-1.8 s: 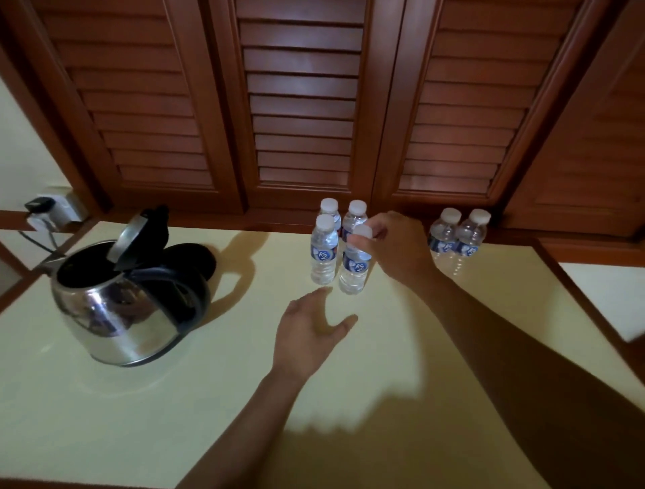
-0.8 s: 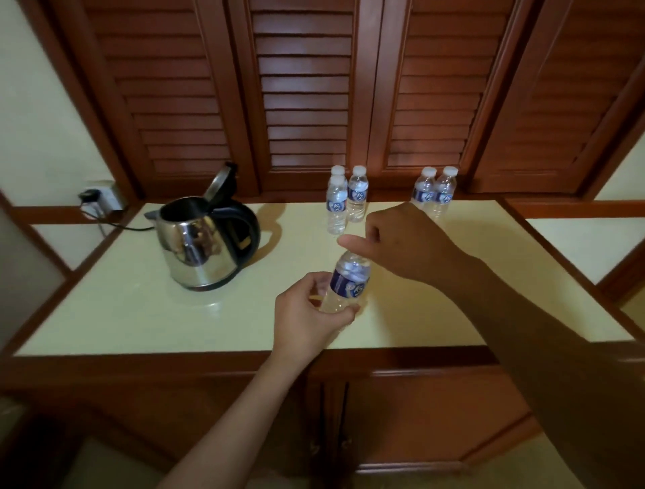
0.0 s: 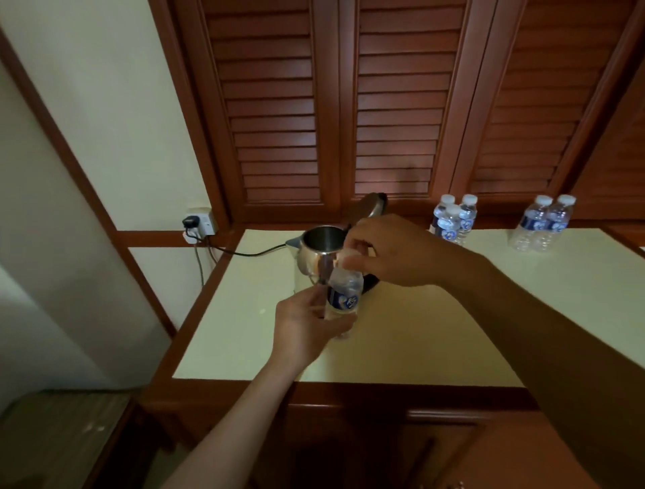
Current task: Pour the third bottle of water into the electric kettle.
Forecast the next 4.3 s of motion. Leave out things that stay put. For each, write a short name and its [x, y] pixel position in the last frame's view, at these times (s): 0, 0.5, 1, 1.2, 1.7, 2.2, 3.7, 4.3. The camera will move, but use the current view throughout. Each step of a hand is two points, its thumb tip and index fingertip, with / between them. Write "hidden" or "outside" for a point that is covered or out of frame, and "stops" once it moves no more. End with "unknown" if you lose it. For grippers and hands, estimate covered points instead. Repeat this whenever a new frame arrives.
small clear water bottle with blue label: [344, 296] [303, 292] [293, 287] [292, 283] [277, 242] [275, 224] stops
white plastic bottle cap: [350, 257] [308, 246] [370, 306] [368, 318] [369, 318] hidden hidden hidden
left hand: [353, 319]/[345, 299] [314, 316]/[307, 291] [304, 305]/[290, 283] [301, 299]/[287, 280] [285, 260]/[270, 239] [271, 245]/[267, 215] [266, 240]/[268, 208] [266, 236]/[270, 207]
right hand: [341, 261]/[352, 262] [298, 255]/[298, 240] [358, 317]/[364, 306] [358, 327]/[367, 317] [363, 321]/[372, 317] [367, 317]/[372, 317] stops

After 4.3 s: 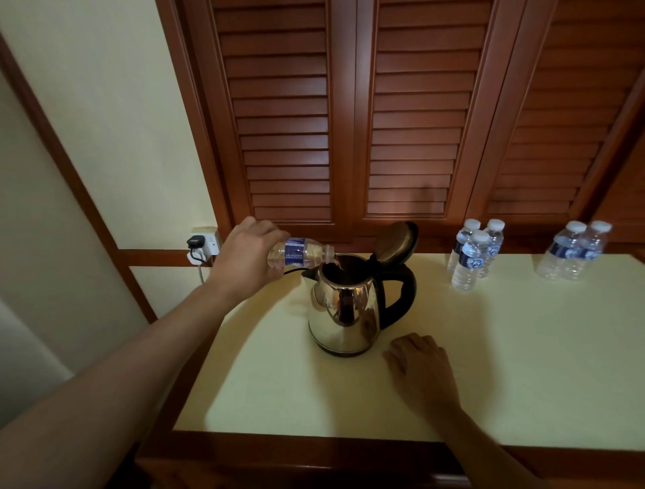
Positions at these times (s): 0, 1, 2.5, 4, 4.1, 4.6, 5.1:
small clear water bottle with blue label: [294, 253] [298, 247] [311, 257] [323, 355] [324, 356] [322, 364] [433, 319]
white plastic bottle cap: hidden hidden hidden [318, 324] [320, 324] [315, 335] [439, 283]
left hand: [281, 267]/[286, 236] [282, 261]/[290, 227] [299, 273]/[298, 239] [333, 383]/[321, 359] [335, 384]/[322, 360] [337, 393]/[321, 365] [452, 361]/[423, 341]
right hand: [391, 355]/[394, 355] [391, 354]/[393, 354] [390, 355]/[394, 353] [321, 335]/[302, 326] [321, 333]/[305, 324] [306, 341]/[322, 324] [432, 335]/[446, 309]

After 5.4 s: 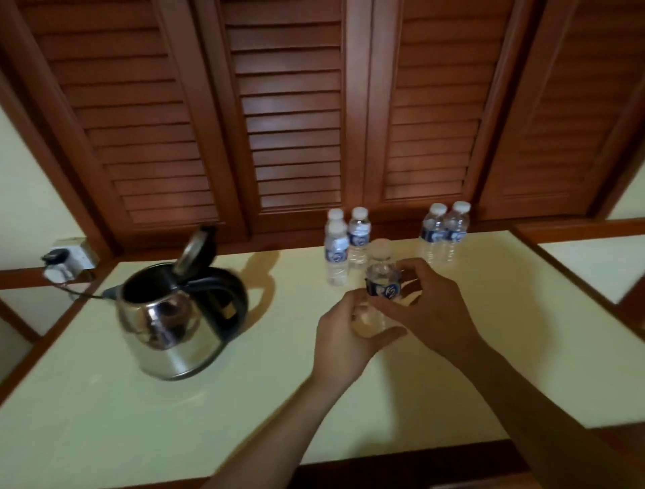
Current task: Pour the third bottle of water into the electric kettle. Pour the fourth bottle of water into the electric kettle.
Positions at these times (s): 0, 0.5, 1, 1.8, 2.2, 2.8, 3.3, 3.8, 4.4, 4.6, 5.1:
small clear water bottle with blue label: [382, 286] [469, 256] [458, 246] stops
small clear water bottle with blue label: [337, 253] [337, 253] [337, 253] [330, 254] [325, 283] [141, 356] [71, 374] [78, 394] [82, 390] [76, 394] [99, 386]
white plastic bottle cap: [380, 248] [478, 229] [467, 219] stops
white plastic bottle cap: [337, 227] [337, 227] [337, 227] [330, 229] [328, 250] [104, 320] [55, 346] [10, 371] [25, 367] [8, 371] [74, 363]
left hand: [404, 330]/[374, 297] [417, 325]/[383, 295] [415, 323]/[383, 294] [347, 258]/[319, 251] [346, 290]/[324, 280] [168, 373]/[147, 340] [101, 392]/[86, 359] [109, 409]/[88, 380] [106, 409]/[85, 379] [107, 410]/[83, 380] [103, 411]/[90, 378]
right hand: [370, 302]/[390, 272] [462, 263]/[481, 249] [451, 255]/[467, 243] [415, 291]/[427, 274] [342, 275]/[351, 262] [96, 313]/[168, 320] outside/[77, 325] [36, 370]/[48, 378] [57, 365]/[72, 365] [14, 378]/[59, 365] [99, 368]/[99, 342]

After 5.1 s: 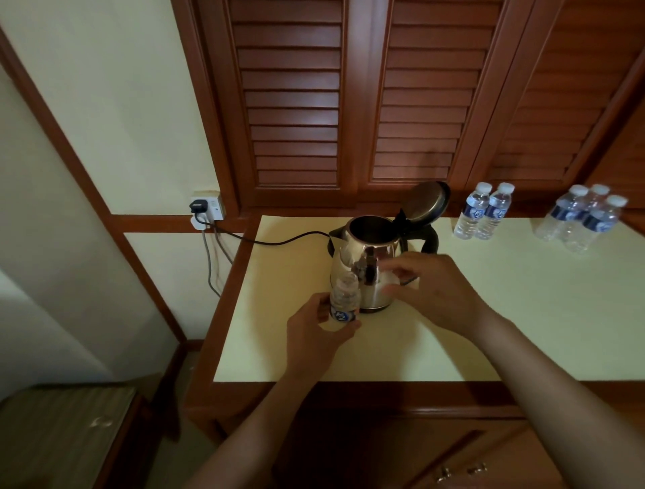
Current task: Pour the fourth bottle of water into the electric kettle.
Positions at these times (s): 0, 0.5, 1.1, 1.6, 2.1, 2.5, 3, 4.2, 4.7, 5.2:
small clear water bottle with blue label: [344, 305] [342, 307] [314, 234] [318, 209] [322, 212] [321, 213] [321, 211] [329, 206] [331, 197] [343, 182]
white plastic bottle cap: [388, 277] [409, 320] hidden hidden hidden hidden hidden hidden hidden hidden
left hand: [360, 323]/[340, 298] [358, 324]/[337, 299] [327, 250]/[307, 228] [311, 230]/[307, 198] [314, 232]/[311, 199] [311, 232]/[310, 201] [310, 229]/[310, 196] [312, 219]/[318, 189] [311, 206]/[318, 182] [324, 176]/[337, 159]
right hand: [384, 286]/[377, 268] [398, 328]/[401, 320] [404, 323]/[404, 312] stops

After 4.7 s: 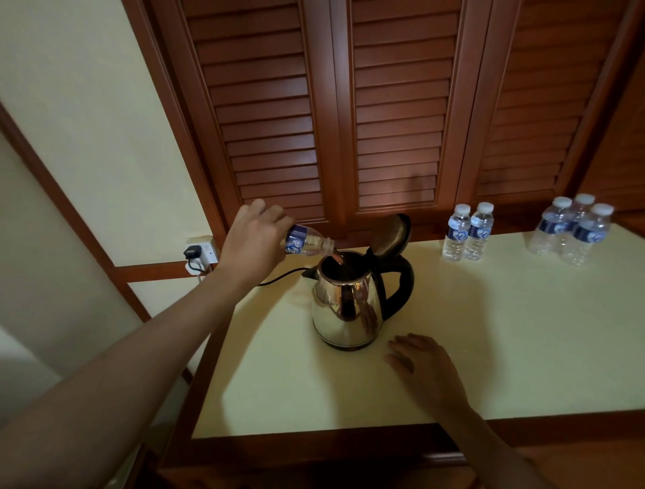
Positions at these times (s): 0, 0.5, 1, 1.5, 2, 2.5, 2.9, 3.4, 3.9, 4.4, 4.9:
small clear water bottle with blue label: [297, 240] [305, 225] [310, 191] [322, 218] [311, 241] [300, 344] [314, 351] [314, 350] [314, 351] [314, 353] [315, 360]
white plastic bottle cap: hidden hidden hidden hidden hidden [402, 352] [390, 348] [314, 321] [312, 323] [313, 325] [316, 330]
left hand: [279, 251]/[283, 227] [286, 221]/[297, 205] [293, 176]/[302, 159] [307, 204]/[322, 191] [298, 257]/[297, 227] [321, 359]/[302, 336] [333, 371]/[311, 346] [336, 370]/[315, 347] [336, 372]/[316, 347] [338, 375]/[317, 354] [341, 381]/[319, 361]
right hand: [390, 359]/[392, 346] [390, 359]/[391, 345] [391, 361]/[392, 347] [390, 359]/[392, 346] [391, 356]/[394, 348] [390, 356]/[403, 351] [381, 348]/[389, 351] [311, 327]/[303, 306] [302, 332]/[300, 314] [301, 337]/[321, 320] [295, 335]/[327, 329]

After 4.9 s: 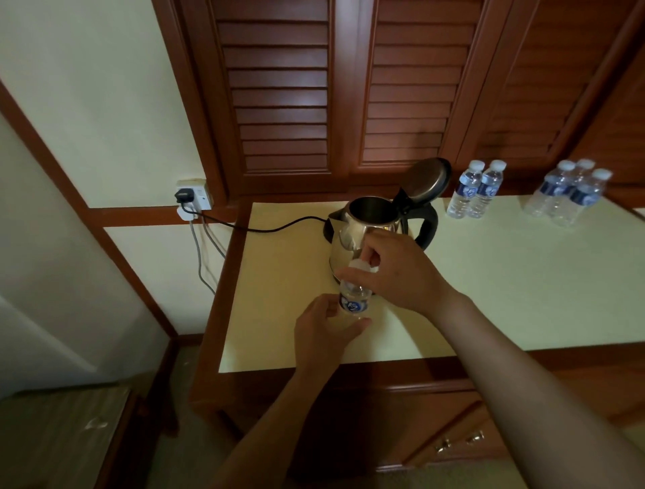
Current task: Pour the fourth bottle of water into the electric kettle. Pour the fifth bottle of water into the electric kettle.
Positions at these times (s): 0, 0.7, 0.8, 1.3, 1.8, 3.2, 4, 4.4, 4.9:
small clear water bottle with blue label: [354, 297] [354, 294] [360, 297] [504, 254] [575, 224] [560, 200] stops
small clear water bottle with blue label: [487, 189] [487, 189] [487, 189] [487, 189] [487, 189] [487, 189] [509, 219] [450, 252] [370, 272]
white plastic bottle cap: [359, 267] [359, 268] [366, 271] [505, 223] [596, 199] [579, 176] stops
left hand: [370, 320]/[345, 303] [371, 316]/[346, 302] [374, 320]/[350, 305] [494, 322]/[475, 284] [515, 261]/[476, 236] [505, 249]/[466, 227] [527, 249]/[491, 228] [469, 276]/[448, 265] [384, 297]/[363, 271]
right hand: [338, 271]/[367, 267] [349, 283]/[367, 258] [354, 306]/[374, 275] [502, 267]/[519, 248] [574, 229]/[587, 220] [502, 184]/[511, 170] [515, 205]/[517, 202] [467, 236]/[465, 228] [374, 221]/[408, 237]

